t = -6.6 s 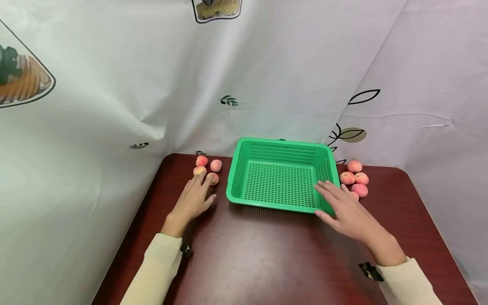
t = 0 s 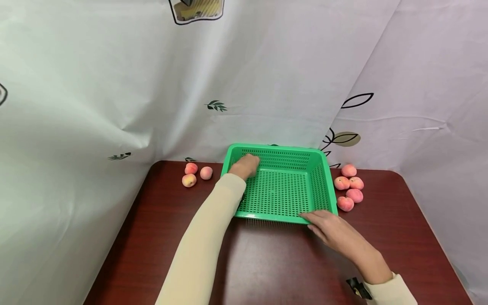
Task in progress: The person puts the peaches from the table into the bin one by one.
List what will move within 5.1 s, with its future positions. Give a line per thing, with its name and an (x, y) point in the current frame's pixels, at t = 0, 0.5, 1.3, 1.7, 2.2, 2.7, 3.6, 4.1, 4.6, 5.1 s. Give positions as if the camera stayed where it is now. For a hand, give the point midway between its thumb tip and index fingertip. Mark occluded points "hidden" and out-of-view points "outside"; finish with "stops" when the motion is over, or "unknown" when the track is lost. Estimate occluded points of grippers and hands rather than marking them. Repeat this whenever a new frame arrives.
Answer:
left hand: (251, 171) (251, 170) (251, 150) (224, 142) (199, 158) (187, 174) (190, 186) (187, 188) (186, 181) (196, 165)

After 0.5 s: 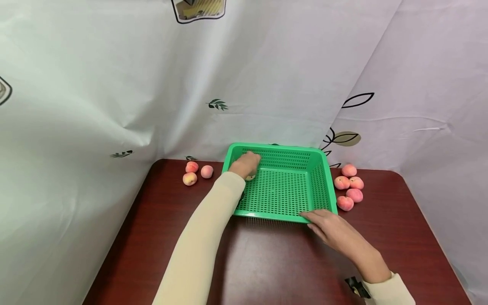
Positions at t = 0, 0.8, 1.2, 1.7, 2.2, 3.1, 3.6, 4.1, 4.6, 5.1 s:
left hand: (251, 169) (252, 149) (225, 141) (200, 157) (188, 172) (191, 185) (188, 186) (187, 179) (197, 164) (219, 152)

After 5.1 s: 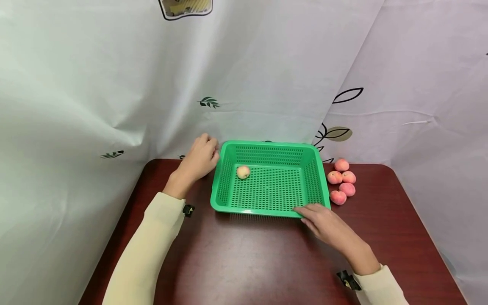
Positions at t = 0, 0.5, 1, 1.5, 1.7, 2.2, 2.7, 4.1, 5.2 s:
left hand: (212, 150) (234, 147) (258, 151) (269, 157) (267, 160) (267, 160) (266, 164) (264, 166) (261, 152)

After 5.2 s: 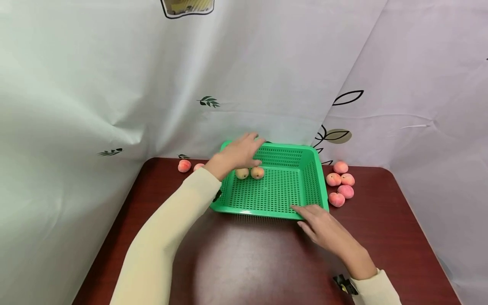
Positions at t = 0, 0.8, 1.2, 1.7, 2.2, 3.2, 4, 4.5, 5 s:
pink peach: (198, 167) (198, 167) (198, 167) (198, 167) (198, 167) (202, 170) (203, 168) (199, 164) (203, 155)
left hand: (260, 152) (216, 136) (200, 146) (198, 159) (202, 166) (201, 176) (200, 173) (196, 165) (200, 153)

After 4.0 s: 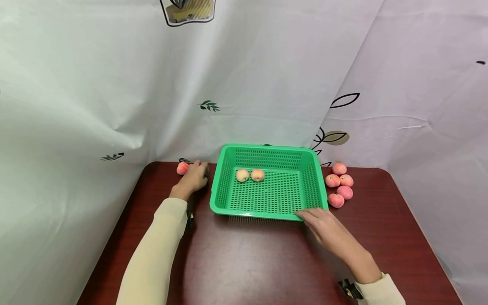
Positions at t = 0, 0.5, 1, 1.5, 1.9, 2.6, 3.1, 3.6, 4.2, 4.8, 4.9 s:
pink peach: (204, 171) (201, 166) (205, 158) hidden hidden hidden hidden (275, 171) (277, 174) stops
left hand: (201, 176) (197, 168) (202, 156) (221, 150) (243, 152) (266, 159) (276, 161) (279, 166) (281, 170) stops

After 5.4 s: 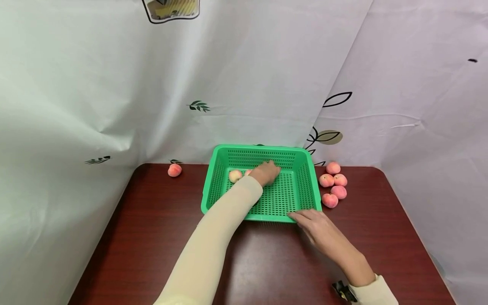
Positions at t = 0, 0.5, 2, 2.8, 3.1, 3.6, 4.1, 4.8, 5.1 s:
left hand: (273, 174) (273, 174) (263, 155) (203, 145) (183, 152) (171, 164) (178, 166) (178, 171) (174, 172)

